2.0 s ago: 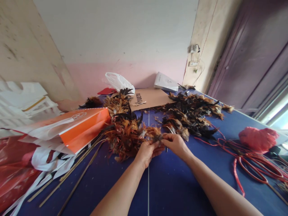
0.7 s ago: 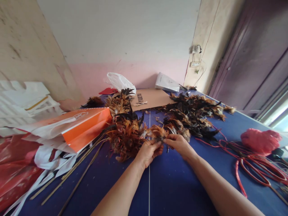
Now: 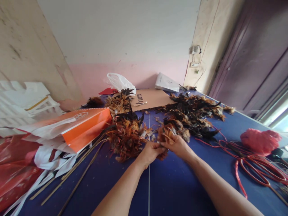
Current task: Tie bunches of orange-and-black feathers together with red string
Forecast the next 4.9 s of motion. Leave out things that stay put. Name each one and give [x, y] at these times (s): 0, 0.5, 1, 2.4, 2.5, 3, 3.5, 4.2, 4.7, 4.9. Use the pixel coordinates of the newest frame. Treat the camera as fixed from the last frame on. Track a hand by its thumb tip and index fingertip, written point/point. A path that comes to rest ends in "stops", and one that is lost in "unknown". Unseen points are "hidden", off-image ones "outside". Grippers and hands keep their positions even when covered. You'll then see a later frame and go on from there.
bunch of orange-and-black feathers: [165, 136] [167, 133] [165, 135] [132, 127] [132, 127] [133, 126] [145, 129] [150, 130] [152, 131] [153, 132]
left hand: [168, 148]/[168, 152] [166, 146]/[166, 152] [166, 146]/[166, 150] [139, 130]/[140, 128] [138, 129]/[139, 129] [140, 129]/[141, 129] [151, 133]/[153, 133] [155, 137]/[156, 136] [157, 138]/[158, 138] [160, 139]/[161, 140]
right hand: [162, 143]/[159, 140] [162, 141]/[160, 137] [163, 141]/[161, 138] [171, 136]/[170, 137] [167, 137]/[165, 138] [156, 133]/[155, 133] [167, 139]/[168, 139] [166, 142]/[164, 140] [165, 138]/[168, 142] [165, 139]/[167, 143]

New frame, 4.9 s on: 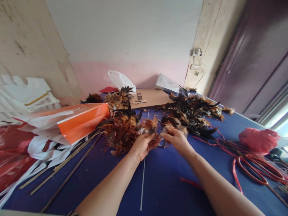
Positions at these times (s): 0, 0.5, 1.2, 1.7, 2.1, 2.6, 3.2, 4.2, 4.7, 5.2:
bunch of orange-and-black feathers: [150, 127] [160, 129] [145, 126] [147, 126] [149, 128] [152, 131] [149, 128] [159, 129] [161, 127] [149, 129]
left hand: [156, 134]/[158, 135] [161, 139]/[161, 141] [151, 132]/[153, 132] [153, 133]/[155, 133] [156, 135]/[157, 135] [159, 136]/[159, 138] [155, 134]/[156, 135] [162, 139]/[164, 143] unknown
right hand: [162, 134]/[163, 138] [160, 137]/[160, 136] [172, 131]/[173, 131] [173, 130]/[173, 131] [173, 128]/[174, 129] [163, 137]/[161, 137] [161, 133]/[161, 137] [160, 137]/[160, 141] [159, 135]/[158, 133] [157, 142]/[155, 132]

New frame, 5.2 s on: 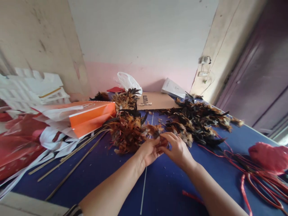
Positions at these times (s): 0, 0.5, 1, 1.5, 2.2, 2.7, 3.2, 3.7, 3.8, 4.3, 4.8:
bunch of orange-and-black feathers: [154, 132] [155, 133] [150, 130] [158, 131] [166, 137] [159, 135] [155, 132] [153, 131] [149, 127] [151, 123] [166, 132]
red-handled scissors: [263, 183] [263, 183] [263, 183] [263, 183] hidden hidden [234, 199] [202, 174] [202, 172] [195, 169] [190, 171]
left hand: [160, 137]/[162, 138] [165, 141]/[167, 143] [158, 135]/[159, 136] [164, 139]/[166, 140] [172, 148]/[174, 152] [165, 143]/[166, 144] [161, 139]/[163, 139] [161, 138]/[163, 138] [157, 135]/[158, 134] [157, 132]/[160, 132] [169, 142]/[171, 148]
right hand: [162, 146]/[160, 135] [163, 146]/[162, 141] [209, 110]/[201, 111] [239, 213]/[231, 210] [226, 162]/[225, 162] unknown

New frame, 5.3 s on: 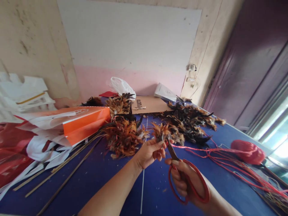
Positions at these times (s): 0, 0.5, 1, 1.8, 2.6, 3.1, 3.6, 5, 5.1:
bunch of orange-and-black feathers: [162, 133] [166, 134] [167, 134] [170, 137] [167, 136] [154, 131] stops
red-handled scissors: [181, 169] [181, 166] [181, 164] [190, 173] [207, 165] [213, 165] [238, 181] stops
left hand: [163, 142]/[165, 148] [167, 145]/[169, 152] [169, 146]/[169, 153] [171, 149]/[171, 157] [169, 146]/[171, 153] [158, 139]/[161, 142] [156, 138]/[157, 140] [158, 139]/[160, 142] [159, 140]/[161, 143]
right hand: [174, 160]/[169, 163] [177, 156]/[172, 162] [180, 149]/[176, 162] [187, 156]/[180, 168] [196, 160]/[196, 156] [213, 166]/[209, 164] [218, 156]/[213, 151] [170, 139]/[172, 144] [168, 141]/[170, 146]

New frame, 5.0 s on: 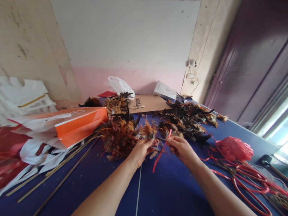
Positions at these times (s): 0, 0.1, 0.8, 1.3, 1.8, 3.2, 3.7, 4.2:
bunch of orange-and-black feathers: [148, 132] [150, 132] [155, 134] [156, 133] [157, 134] [154, 133] [157, 133] [151, 132]
short piece of red string: [162, 150] [161, 151] [161, 156] [160, 149] [160, 149] [158, 147] [162, 145] [157, 148]
left hand: [155, 140]/[157, 142] [156, 140]/[158, 143] [160, 143]/[161, 145] [160, 143]/[162, 145] [161, 144]/[163, 144] [159, 142]/[161, 143] [161, 143]/[163, 143] [157, 140]/[160, 141]
right hand: [167, 139]/[169, 144] [165, 141]/[167, 145] [163, 143]/[164, 147] [163, 144]/[164, 147] [165, 141]/[164, 145] stops

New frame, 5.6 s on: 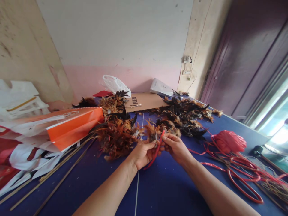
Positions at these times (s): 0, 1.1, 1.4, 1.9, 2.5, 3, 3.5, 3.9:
short piece of red string: [157, 151] [157, 143] [158, 143] [159, 155] [157, 144] [154, 150] [156, 156] [158, 155]

